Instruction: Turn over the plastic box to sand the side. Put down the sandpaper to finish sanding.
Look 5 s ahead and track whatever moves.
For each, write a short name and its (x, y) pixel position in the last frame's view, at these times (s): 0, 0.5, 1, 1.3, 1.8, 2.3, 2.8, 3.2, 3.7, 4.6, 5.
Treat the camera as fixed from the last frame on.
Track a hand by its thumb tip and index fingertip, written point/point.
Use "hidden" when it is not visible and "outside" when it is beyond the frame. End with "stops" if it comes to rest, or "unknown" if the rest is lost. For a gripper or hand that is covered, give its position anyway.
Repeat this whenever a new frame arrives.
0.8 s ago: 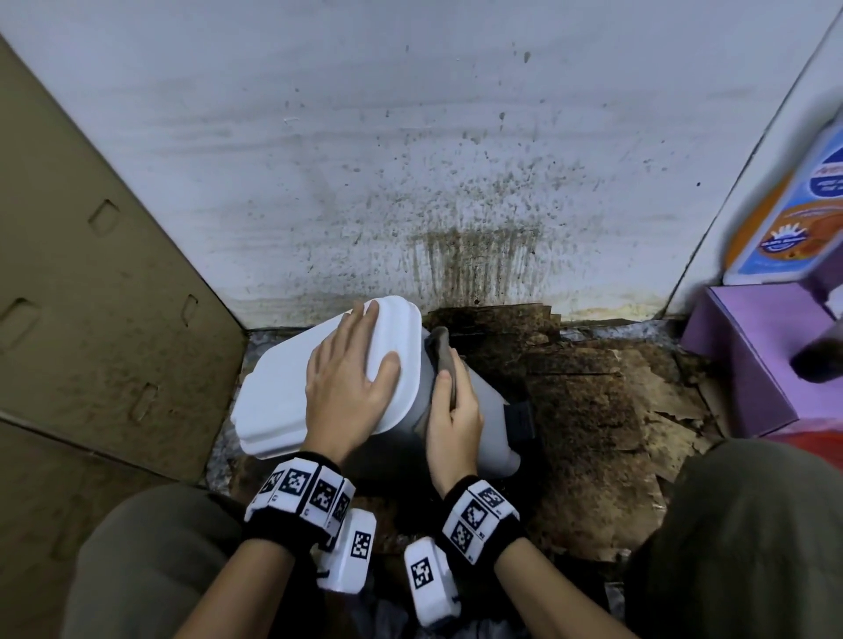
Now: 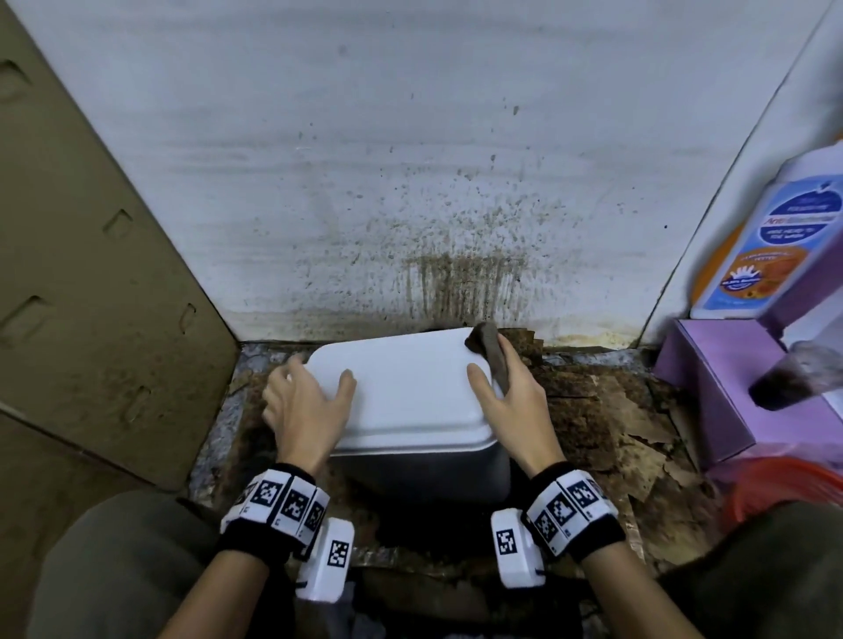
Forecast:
gray plastic box with white lid: (406, 406) (441, 419) (452, 429) (446, 427) (447, 427) (454, 424) (452, 423) (454, 416) stops
gray-brown sandpaper sheet: (489, 350) (556, 384) (550, 459) (557, 424) (546, 412) (540, 446) (455, 438) (454, 442) (465, 445) (550, 398) (617, 384)
left hand: (348, 372)/(305, 364) (387, 390)/(324, 411) (384, 359)/(364, 369) (397, 377)/(367, 397) (438, 417)/(401, 421) (427, 396)/(418, 377) (392, 389)/(400, 409) (435, 428)/(406, 428) (446, 444)/(420, 456) (507, 366)/(513, 369) (566, 364)/(569, 374)
right hand: (474, 364)/(494, 328) (529, 393)/(560, 373) (504, 460)/(566, 456) (531, 425)/(562, 416) (526, 412)/(536, 399) (538, 451)/(535, 431) (433, 456)/(412, 420) (457, 464)/(476, 404) (498, 474)/(520, 452) (616, 393)/(608, 395) (694, 370)/(694, 374)

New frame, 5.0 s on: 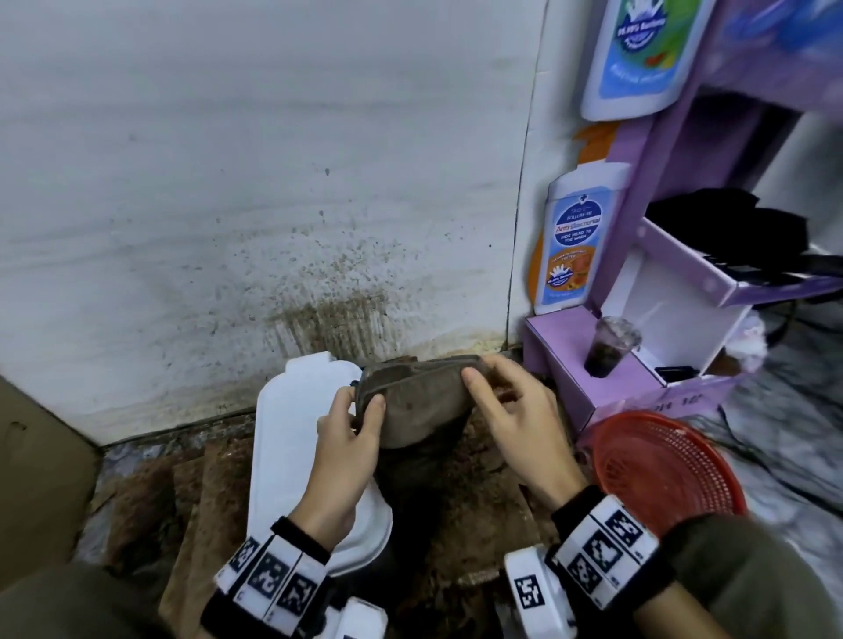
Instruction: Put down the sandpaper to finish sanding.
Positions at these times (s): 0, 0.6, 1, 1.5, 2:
gray-brown sandpaper sheet: (420, 401) (553, 385) (690, 358) (719, 409) (650, 511)
left hand: (379, 393)/(387, 401) (510, 364)/(510, 363) (633, 356)/(632, 346) (673, 387)/(679, 382) (631, 477)/(635, 473)
right hand: (469, 374)/(471, 377) (602, 330)/(589, 338) (753, 297)/(727, 301) (780, 407)/(771, 381) (682, 529)/(692, 515)

